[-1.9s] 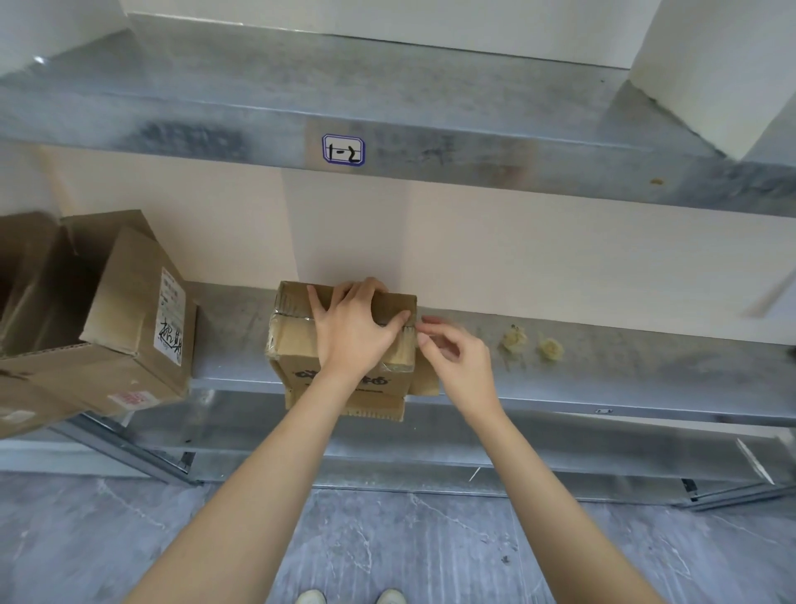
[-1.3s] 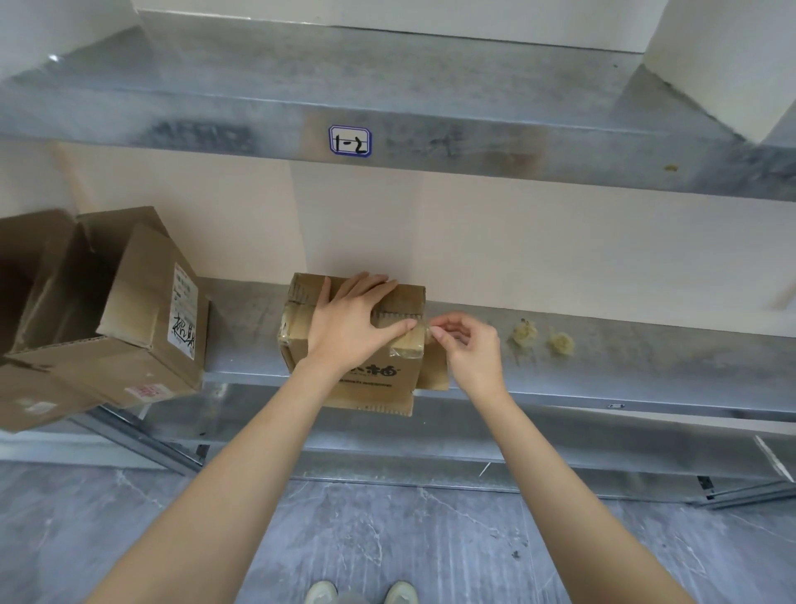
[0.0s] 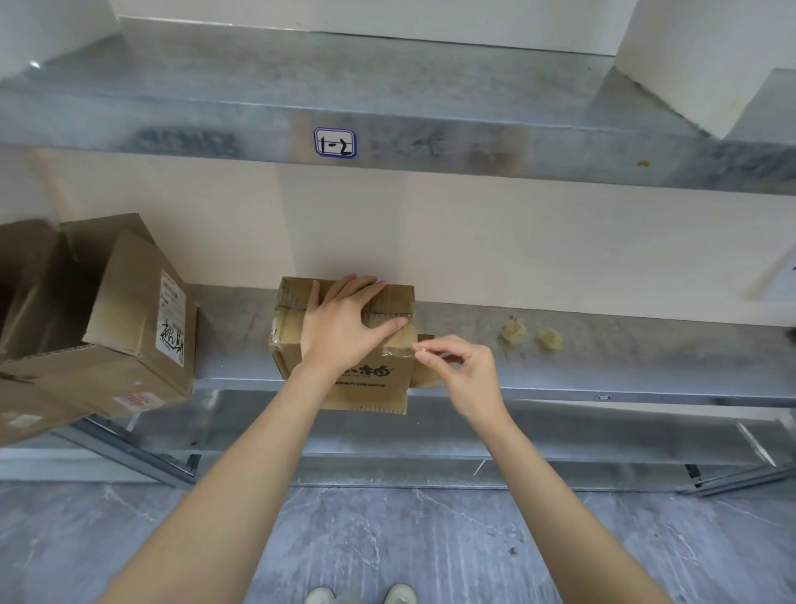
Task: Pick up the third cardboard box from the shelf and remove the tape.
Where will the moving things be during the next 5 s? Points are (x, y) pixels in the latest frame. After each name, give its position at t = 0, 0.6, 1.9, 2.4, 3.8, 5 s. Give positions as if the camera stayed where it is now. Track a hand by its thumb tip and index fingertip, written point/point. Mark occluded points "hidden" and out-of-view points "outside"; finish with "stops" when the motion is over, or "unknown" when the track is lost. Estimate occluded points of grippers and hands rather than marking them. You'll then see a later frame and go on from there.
crumpled clear packing tape: (414, 347) (418, 321) hidden hidden (315, 302) (321, 305)
left hand: (405, 314)/(382, 278) (405, 316)/(384, 278) (323, 336)/(276, 294) (283, 324)/(268, 297) (276, 303)/(269, 303) (269, 272)/(266, 263)
right hand: (417, 353)/(413, 346) (424, 323)/(430, 308) (310, 278)/(304, 271) (298, 280)/(311, 283) (302, 305)/(303, 291) (301, 311)/(308, 302)

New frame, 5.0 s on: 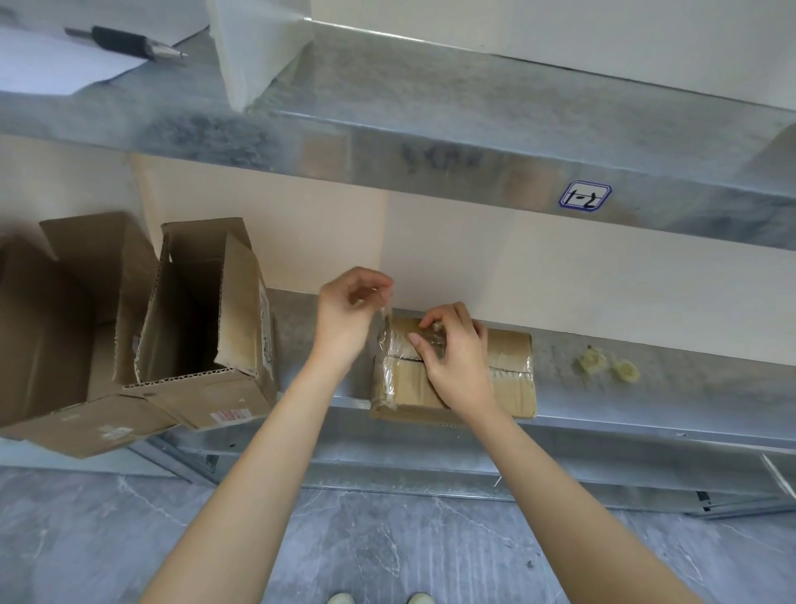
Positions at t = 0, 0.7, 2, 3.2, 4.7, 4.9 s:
crumpled clear packing tape: (435, 331) (431, 314) (422, 309) (426, 304) (431, 299) (434, 298)
left hand: (387, 294)/(390, 286) (374, 324)/(381, 319) (369, 350)/(380, 340) (380, 347)/(366, 333) (410, 317)/(415, 295) (416, 324)/(419, 300)
right hand: (413, 336)/(423, 327) (404, 313)/(415, 307) (396, 318)/(412, 311) (399, 312)/(410, 302) (445, 278)/(425, 280) (416, 288)/(420, 284)

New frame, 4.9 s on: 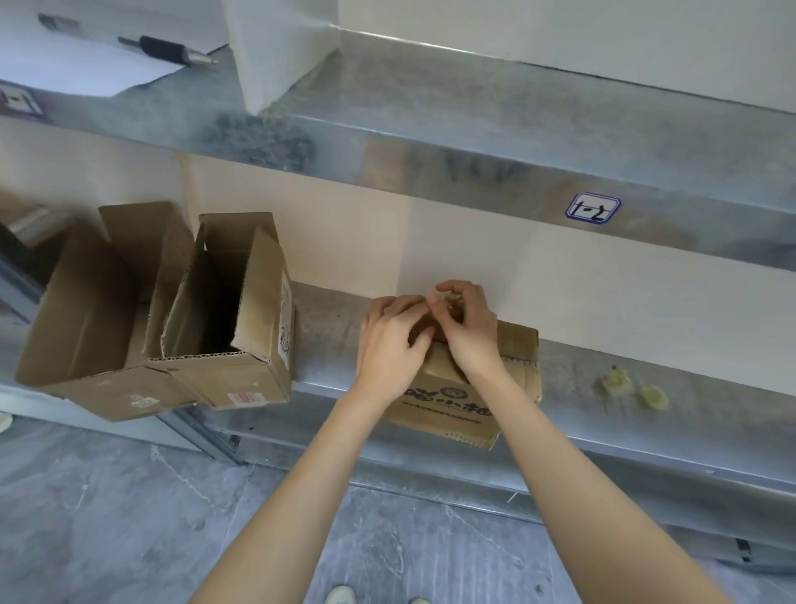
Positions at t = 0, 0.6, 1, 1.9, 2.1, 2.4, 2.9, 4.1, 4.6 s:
crumpled clear packing tape: (448, 303) (455, 304) (452, 306) (436, 310) (433, 314) (431, 311) (457, 302) (460, 315) (503, 316)
left hand: (427, 327)/(433, 304) (412, 318)/(403, 274) (395, 325)/(396, 322) (412, 318)/(413, 318) (409, 312)/(414, 312) (416, 307)/(404, 284) (431, 341)/(423, 316) (433, 339)/(426, 321) (431, 340)/(428, 322)
right hand: (429, 291)/(434, 288) (442, 300)/(448, 306) (439, 305)/(447, 308) (452, 293)/(432, 306) (445, 298)/(429, 313) (441, 296)/(433, 310) (456, 322)/(451, 295) (435, 320)/(452, 276) (502, 314)/(485, 288)

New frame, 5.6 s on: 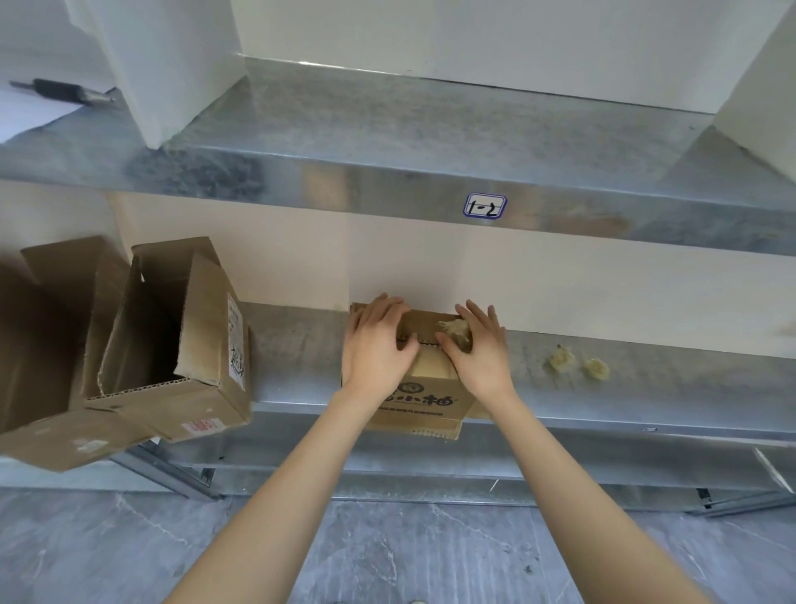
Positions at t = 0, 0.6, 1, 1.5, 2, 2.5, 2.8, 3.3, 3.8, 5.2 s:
crumpled clear packing tape: (455, 331) (509, 316) (489, 323) (467, 330) (514, 350) (516, 334) (516, 350) (525, 363) (526, 360) (541, 354)
right hand: (439, 330)/(457, 305) (492, 315)/(491, 297) (465, 319)/(460, 302) (446, 330)/(470, 306) (509, 336)/(499, 324) (501, 318)/(494, 307) (506, 351)/(504, 326) (508, 356)/(531, 332) (509, 361)/(517, 344) (539, 364)/(539, 348)

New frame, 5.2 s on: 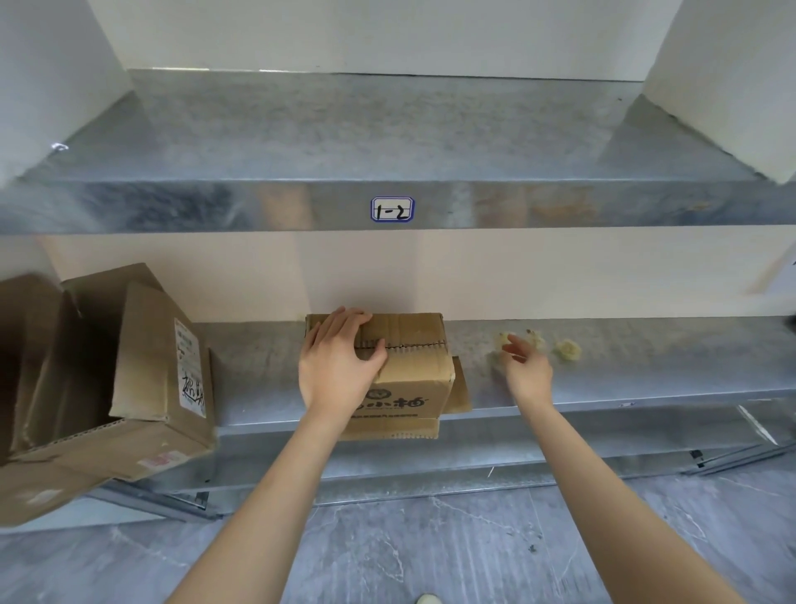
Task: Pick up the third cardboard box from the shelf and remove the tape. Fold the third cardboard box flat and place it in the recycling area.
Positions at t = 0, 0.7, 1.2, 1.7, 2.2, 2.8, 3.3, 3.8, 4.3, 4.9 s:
crumpled clear packing tape: (507, 342) (508, 356) (513, 362) stops
left hand: (377, 340)/(366, 320) (378, 340)/(366, 320) (378, 342)/(367, 320) (368, 343)/(358, 332) (347, 387)/(331, 341) (347, 362)/(318, 378) (353, 387)/(343, 369) (357, 416)/(350, 359) (360, 420)/(364, 344) (354, 396)/(331, 311)
right hand: (507, 353)/(507, 336) (510, 359)/(511, 349) (458, 339)/(450, 330) (413, 365)/(419, 340) (408, 382)/(417, 333) (413, 386)/(434, 364) (426, 366)/(421, 350) (427, 358)/(428, 347) (406, 365)/(399, 328) (430, 339)/(435, 325)

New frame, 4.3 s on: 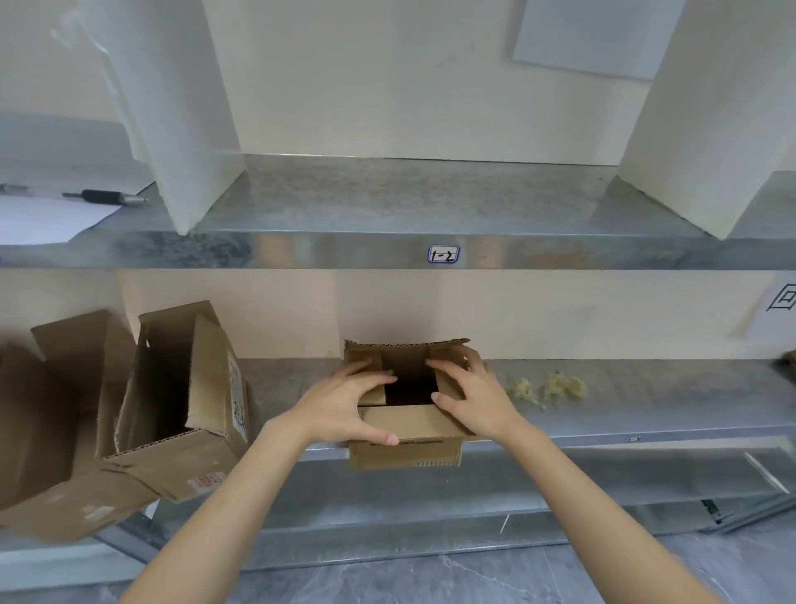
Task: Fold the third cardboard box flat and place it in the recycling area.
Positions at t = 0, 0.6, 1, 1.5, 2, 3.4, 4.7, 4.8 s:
small printed cardboard box: (407, 402) (408, 393) (406, 396) (412, 402) (410, 386) (423, 414) (427, 429) (423, 433)
left hand: (397, 438)/(397, 372) (396, 412)/(371, 342) (398, 400)/(356, 342) (371, 425)/(360, 365) (364, 397)/(312, 314) (361, 439)/(363, 405) (368, 498)/(376, 456) (364, 500)/(372, 461)
right hand: (434, 391)/(427, 359) (458, 365)/(461, 354) (453, 417)/(466, 363) (454, 415)/(467, 387) (479, 371)/(490, 354) (448, 402)/(453, 380) (457, 438)/(461, 406) (449, 458)/(454, 417)

